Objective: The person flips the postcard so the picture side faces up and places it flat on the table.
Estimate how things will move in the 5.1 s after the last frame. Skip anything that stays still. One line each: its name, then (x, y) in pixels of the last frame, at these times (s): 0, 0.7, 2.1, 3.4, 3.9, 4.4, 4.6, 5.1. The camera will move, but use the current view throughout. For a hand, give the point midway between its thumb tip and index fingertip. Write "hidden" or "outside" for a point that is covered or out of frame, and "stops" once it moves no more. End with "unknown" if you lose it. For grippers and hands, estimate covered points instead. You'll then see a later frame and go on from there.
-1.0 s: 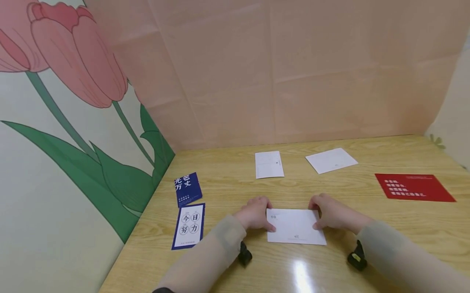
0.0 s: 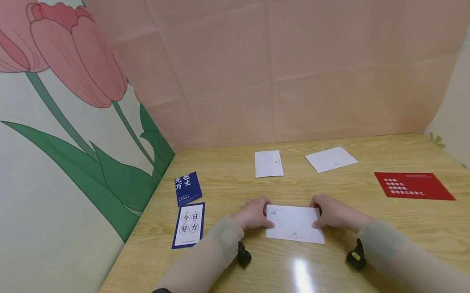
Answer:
red postcard with white back: (295, 224) (294, 222) (292, 208) (288, 197) (288, 194) (289, 195) (289, 196) (288, 200)
left hand: (282, 217) (282, 215) (277, 210) (272, 198) (272, 196) (271, 192) (272, 193) (275, 199)
right hand: (320, 219) (319, 219) (320, 203) (320, 197) (320, 196) (321, 194) (318, 196) (316, 202)

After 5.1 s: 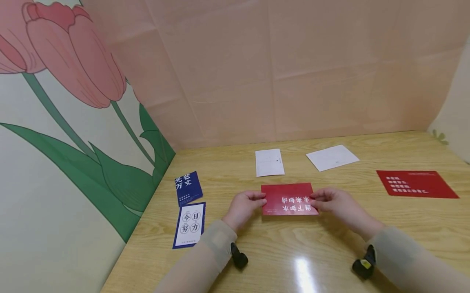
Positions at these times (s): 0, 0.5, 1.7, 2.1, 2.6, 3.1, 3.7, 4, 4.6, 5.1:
red postcard with white back: (289, 199) (289, 206) (289, 214) (288, 213) (287, 216) (291, 218) (296, 220) (296, 220) (288, 213) (287, 214)
left hand: (276, 199) (274, 205) (276, 208) (280, 213) (279, 225) (285, 243) (295, 217) (302, 215) (289, 213) (281, 230)
right hand: (318, 201) (319, 208) (318, 213) (314, 226) (316, 234) (316, 214) (314, 214) (315, 213) (310, 244) (315, 226)

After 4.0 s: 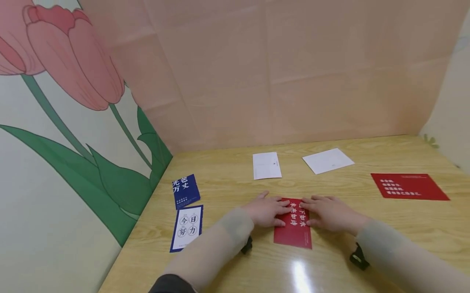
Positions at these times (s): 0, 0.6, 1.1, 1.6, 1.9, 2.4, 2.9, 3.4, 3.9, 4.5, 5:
red postcard with white back: (293, 222) (285, 215) (285, 216) (279, 215) (271, 213) (255, 209) (239, 200) (231, 193) (228, 187) (225, 181) (224, 180)
dark green postcard with white back: (328, 160) (328, 160) (328, 160) (328, 160) (328, 160) (328, 160) (328, 160) (329, 162) (329, 163) (329, 180) (326, 193)
left hand: (299, 217) (286, 215) (279, 232) (290, 235) (295, 237) (277, 232) (259, 218) (252, 209) unknown
right hand: (311, 215) (307, 246) (312, 228) (304, 223) (298, 221) (304, 221) (315, 209) (322, 180) (323, 179) (325, 202) (322, 217)

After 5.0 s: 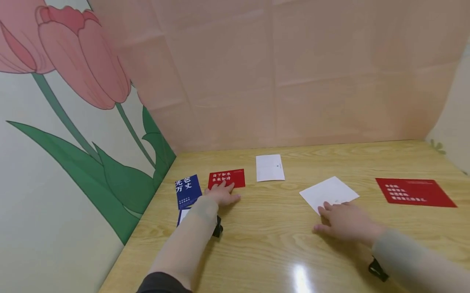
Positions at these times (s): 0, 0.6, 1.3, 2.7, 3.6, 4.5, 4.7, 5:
dark green postcard with white back: (329, 196) (315, 210) (302, 223) (298, 228) (298, 226) (293, 207) (293, 203) (293, 194)
right hand: (324, 220) (302, 231) (293, 251) (323, 221) (325, 219) (322, 205) (322, 203) (324, 198)

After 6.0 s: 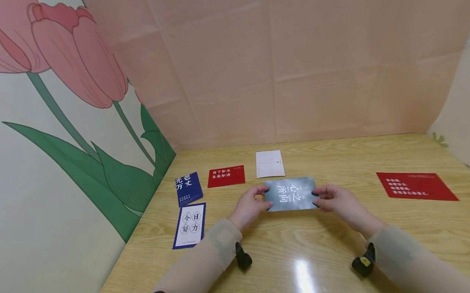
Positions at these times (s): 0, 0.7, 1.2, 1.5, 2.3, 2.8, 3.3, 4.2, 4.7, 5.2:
dark green postcard with white back: (291, 194) (298, 203) (301, 214) (300, 218) (299, 218) (296, 217) (297, 217) (314, 206) (321, 196) (327, 183)
left hand: (281, 196) (287, 208) (299, 234) (303, 237) (303, 240) (301, 231) (302, 232) (288, 190) (286, 179) (287, 180)
right hand: (321, 198) (327, 194) (317, 192) (309, 193) (309, 196) (315, 234) (306, 249) (318, 239) (325, 225) (331, 207)

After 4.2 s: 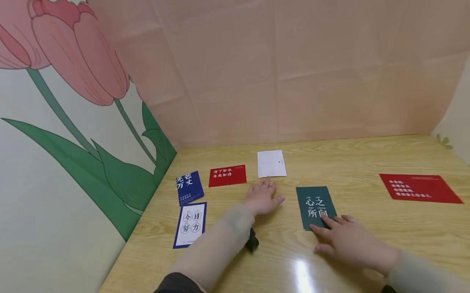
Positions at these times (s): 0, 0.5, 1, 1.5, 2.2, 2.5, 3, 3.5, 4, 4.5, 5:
dark green postcard with white back: (316, 207) (323, 198) (330, 184) (338, 174) (341, 169) stops
white postcard with small dark emblem: (272, 164) (272, 163) (273, 165) (280, 176) (296, 203) (302, 216) (303, 218) (299, 229) stops
left hand: (290, 190) (288, 179) (289, 180) (292, 193) (293, 222) (293, 228) (299, 228) (295, 234) (294, 232) (292, 229) (288, 224)
right hand: (321, 241) (327, 227) (334, 208) (341, 194) (348, 186) (348, 185) (347, 186) (347, 183) (323, 214) (321, 220) (321, 220)

